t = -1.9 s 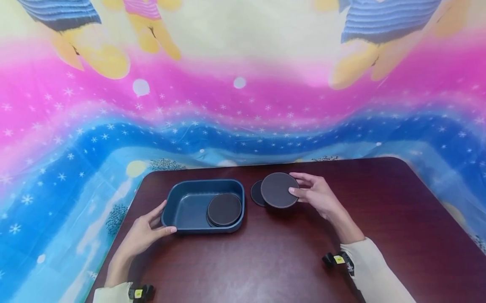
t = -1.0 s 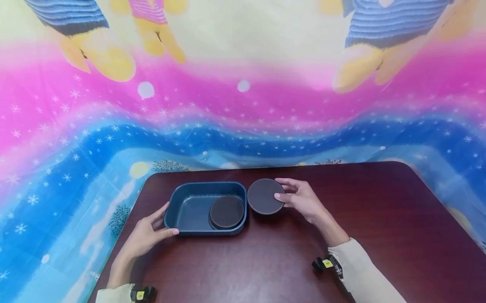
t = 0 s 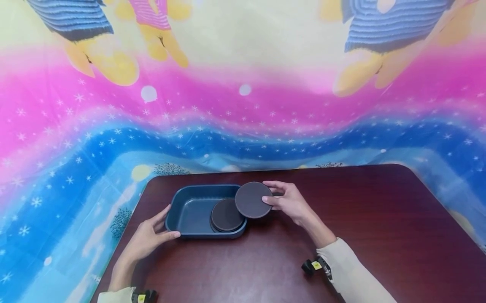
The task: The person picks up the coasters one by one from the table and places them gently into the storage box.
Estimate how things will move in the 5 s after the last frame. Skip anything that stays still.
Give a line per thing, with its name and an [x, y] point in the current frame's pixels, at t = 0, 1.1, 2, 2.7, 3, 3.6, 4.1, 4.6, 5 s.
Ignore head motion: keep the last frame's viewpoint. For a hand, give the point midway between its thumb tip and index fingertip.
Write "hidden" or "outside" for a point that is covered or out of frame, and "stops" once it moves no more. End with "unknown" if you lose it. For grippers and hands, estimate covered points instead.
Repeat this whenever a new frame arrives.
dark brown round coaster: [254, 199] [241, 203] [233, 206] [228, 209] [227, 210] [226, 210] [226, 210] [226, 216] [226, 217]
right hand: [265, 191] [251, 194] [242, 197] [236, 198] [235, 199] [234, 199] [234, 199] [233, 198] [252, 189]

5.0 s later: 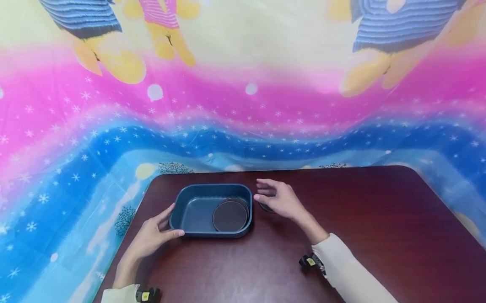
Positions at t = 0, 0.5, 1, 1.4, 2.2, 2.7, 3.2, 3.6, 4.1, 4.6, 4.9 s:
dark brown round coaster: [275, 198] [275, 198] [275, 198] [273, 198] [277, 198] [285, 201] [288, 204] [290, 206] [288, 205] stops
right hand: [257, 189] [280, 187] [282, 188] [278, 194] [285, 192] [293, 195] [298, 197] [300, 199] [299, 198] stops

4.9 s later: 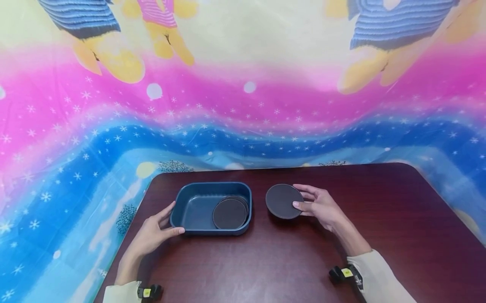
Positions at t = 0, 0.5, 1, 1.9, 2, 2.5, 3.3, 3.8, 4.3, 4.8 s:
dark brown round coaster: [284, 201] [280, 200] [274, 198] [261, 199] [259, 199] [254, 200] [244, 202] [241, 203] [238, 204] [237, 204]
right hand: [296, 194] [292, 192] [286, 191] [272, 191] [270, 192] [264, 193] [255, 194] [252, 195] [248, 195] [246, 196]

